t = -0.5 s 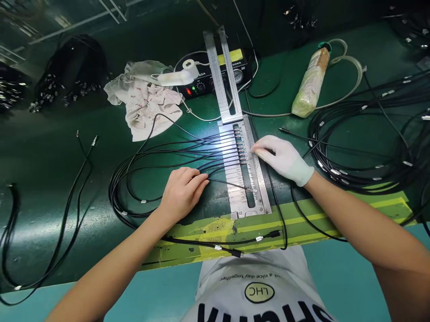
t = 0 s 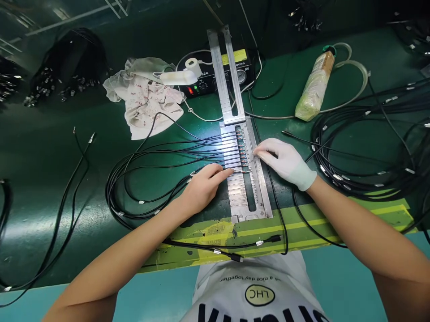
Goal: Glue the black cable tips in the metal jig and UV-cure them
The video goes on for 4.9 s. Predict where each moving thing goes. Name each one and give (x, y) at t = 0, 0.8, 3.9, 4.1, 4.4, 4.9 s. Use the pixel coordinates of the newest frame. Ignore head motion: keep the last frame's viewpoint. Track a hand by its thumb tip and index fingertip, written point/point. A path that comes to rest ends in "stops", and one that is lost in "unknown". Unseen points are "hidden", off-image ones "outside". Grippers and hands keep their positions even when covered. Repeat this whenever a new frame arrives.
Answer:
black cable with white labels: (116, 206) (118, 202) (100, 227) (100, 227) hidden hidden
black cable with white labels: (37, 276) (37, 276) (57, 260) outside (2, 270) (93, 202)
left hand: (220, 179)/(233, 172) (225, 176)/(233, 173) (73, 169)/(63, 167) outside (85, 219)/(86, 207) (168, 192)/(165, 201)
right hand: (259, 154)/(254, 156) (258, 153)/(253, 155) (247, 158)/(243, 152) (246, 156)/(242, 149) (248, 154)/(243, 148) (251, 152)/(246, 146)

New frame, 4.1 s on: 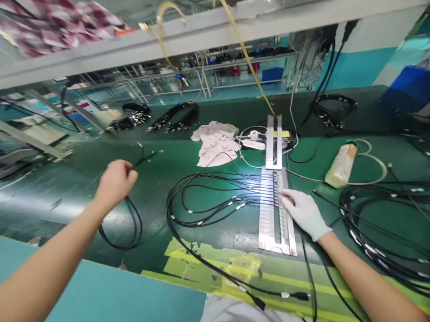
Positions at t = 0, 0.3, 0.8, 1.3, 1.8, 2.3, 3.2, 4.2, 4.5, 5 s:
black cable with white labels: (124, 246) (178, 215) (206, 198) (205, 195) (216, 188) (215, 186) (216, 187) (213, 190) (220, 186) (215, 192)
left hand: (145, 164)/(136, 166) (195, 205)/(199, 199) (231, 207)/(225, 214) (259, 209)/(260, 200) (270, 201)/(273, 203) (270, 205)/(274, 206) (268, 206)/(276, 206) (268, 210)/(278, 207) (270, 211)/(274, 206) (274, 219)/(278, 215)

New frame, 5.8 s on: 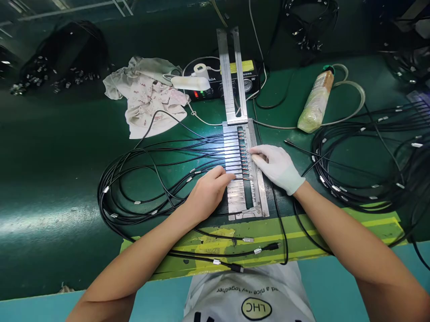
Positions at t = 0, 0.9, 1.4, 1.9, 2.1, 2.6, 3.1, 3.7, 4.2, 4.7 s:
left hand: (228, 180)/(236, 179) (227, 186)/(233, 180) (252, 215)/(246, 211) (243, 194)/(244, 191) (244, 195)/(243, 197) (248, 225)/(244, 228) (231, 249)/(234, 250) (253, 220)/(260, 218) (247, 212)/(248, 218) (248, 258)/(251, 265)
right hand: (254, 157)/(249, 154) (253, 157)/(249, 153) (254, 158)/(249, 154) (245, 185)/(247, 188) (245, 185)/(251, 191) (259, 167)/(257, 176) (255, 169)/(250, 174) stops

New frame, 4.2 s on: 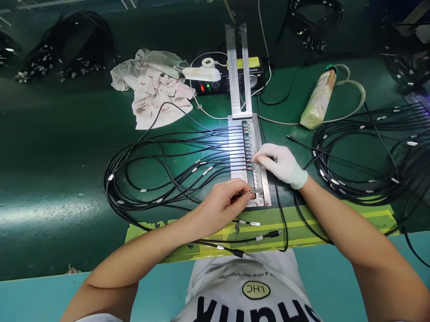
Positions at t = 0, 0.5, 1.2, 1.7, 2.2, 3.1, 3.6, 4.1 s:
glue syringe with green cap: (331, 69) (331, 69) (331, 69) (331, 69) (331, 69) (331, 69) (331, 69) (323, 64)
left hand: (252, 196)/(253, 203) (252, 238)/(254, 245) (248, 243)/(251, 245) (245, 216)/(255, 204) (248, 213)/(252, 205) (249, 192)/(251, 196) (242, 183)/(248, 184) (254, 247)/(262, 246)
right hand: (257, 158)/(253, 163) (258, 158)/(254, 163) (256, 160)/(252, 164) (308, 100)/(324, 94) (305, 102)/(327, 94) (304, 103)/(327, 94) (307, 103)/(330, 96) (327, 93)/(329, 92)

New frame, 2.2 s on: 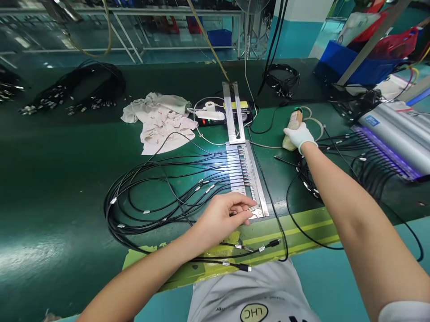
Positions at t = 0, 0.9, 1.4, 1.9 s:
left hand: (254, 214)/(256, 208) (252, 196)/(254, 201) (246, 191)/(250, 192) (260, 244)/(267, 244)
right hand: (284, 131)/(299, 126) (284, 132)/(299, 126) (285, 132)/(300, 127) (297, 125)/(299, 125)

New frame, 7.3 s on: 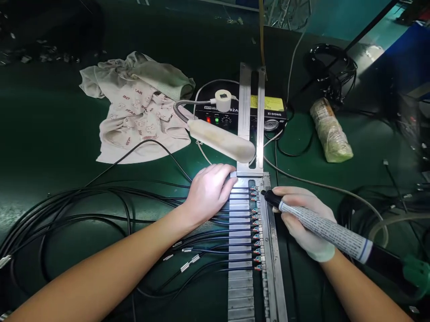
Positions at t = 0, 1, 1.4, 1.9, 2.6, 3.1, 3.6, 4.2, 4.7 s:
glue syringe with green cap: (339, 238) (339, 235) (340, 234) (339, 232) stops

